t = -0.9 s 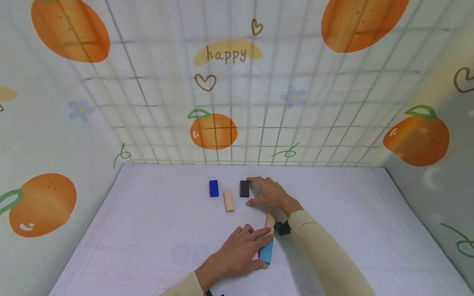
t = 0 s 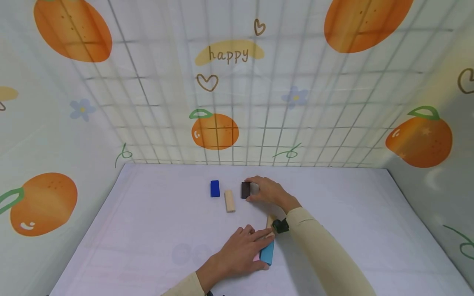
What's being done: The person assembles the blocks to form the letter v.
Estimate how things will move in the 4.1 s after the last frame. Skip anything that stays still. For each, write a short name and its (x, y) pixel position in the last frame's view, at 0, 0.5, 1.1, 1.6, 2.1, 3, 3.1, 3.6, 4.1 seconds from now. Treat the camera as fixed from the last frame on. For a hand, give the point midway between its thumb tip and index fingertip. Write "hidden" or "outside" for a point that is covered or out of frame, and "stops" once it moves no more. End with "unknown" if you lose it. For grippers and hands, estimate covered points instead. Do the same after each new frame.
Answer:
dark brown block: (246, 190) (247, 189) (251, 189) (256, 191) (263, 193) (271, 202) (272, 202) (274, 206) (274, 206)
right hand: (260, 188) (262, 186) (266, 186) (271, 189) (278, 192) (286, 200) stops

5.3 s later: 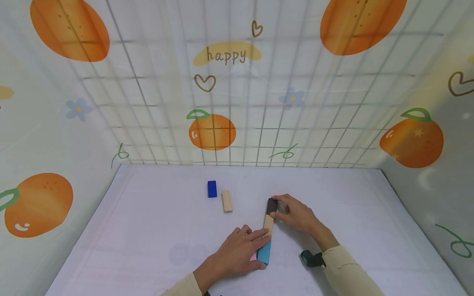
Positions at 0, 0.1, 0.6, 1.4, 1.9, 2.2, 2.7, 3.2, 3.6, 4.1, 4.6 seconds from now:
left hand: (283, 247) (283, 247) (283, 246) (276, 241) (272, 237) (269, 235) (266, 234) (261, 232) (259, 230) (255, 225) (251, 220)
right hand: (285, 203) (285, 203) (286, 202) (287, 208) (285, 212) (283, 214) (280, 217) (276, 221) (273, 226) (272, 229) (273, 230)

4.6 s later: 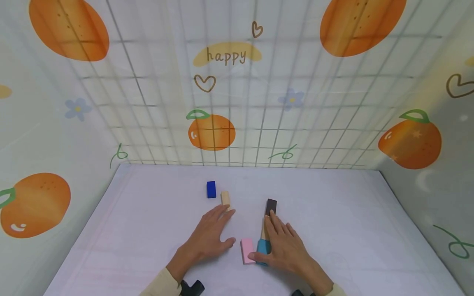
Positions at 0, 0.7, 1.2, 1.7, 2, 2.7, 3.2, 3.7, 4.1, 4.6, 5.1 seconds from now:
left hand: (250, 221) (245, 212) (245, 208) unknown

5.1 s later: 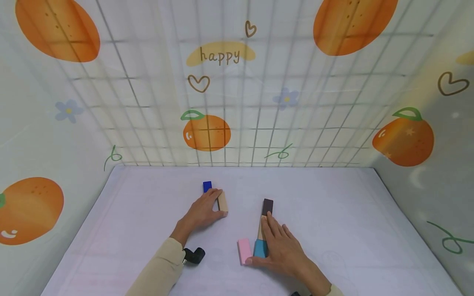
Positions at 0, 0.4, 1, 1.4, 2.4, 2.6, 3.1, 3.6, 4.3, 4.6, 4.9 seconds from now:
plain wooden block: (222, 201) (222, 201) (223, 201) (225, 201) (233, 208) (235, 209) (239, 212) (240, 215) (240, 222) stops
left hand: (240, 199) (240, 198) (241, 198) (243, 198) (251, 205) (253, 206) (256, 208) (258, 210) (258, 218) stops

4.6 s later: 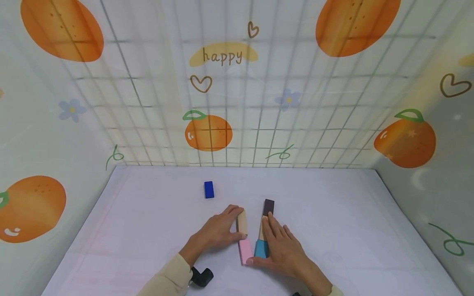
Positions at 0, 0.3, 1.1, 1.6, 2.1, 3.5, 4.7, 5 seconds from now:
left hand: (259, 219) (260, 220) (257, 220) (256, 221) (255, 222) (255, 222) (252, 219) (249, 216)

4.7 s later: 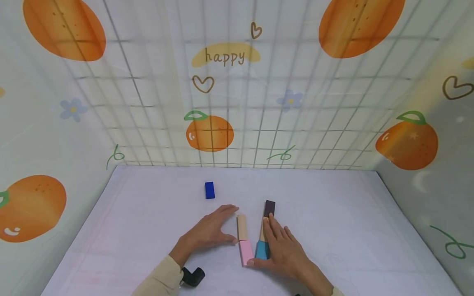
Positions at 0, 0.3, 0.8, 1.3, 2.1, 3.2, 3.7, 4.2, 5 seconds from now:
left hand: (253, 220) (250, 217) (244, 211) (238, 206) (229, 199) (221, 193) (222, 190) (225, 187) (226, 187)

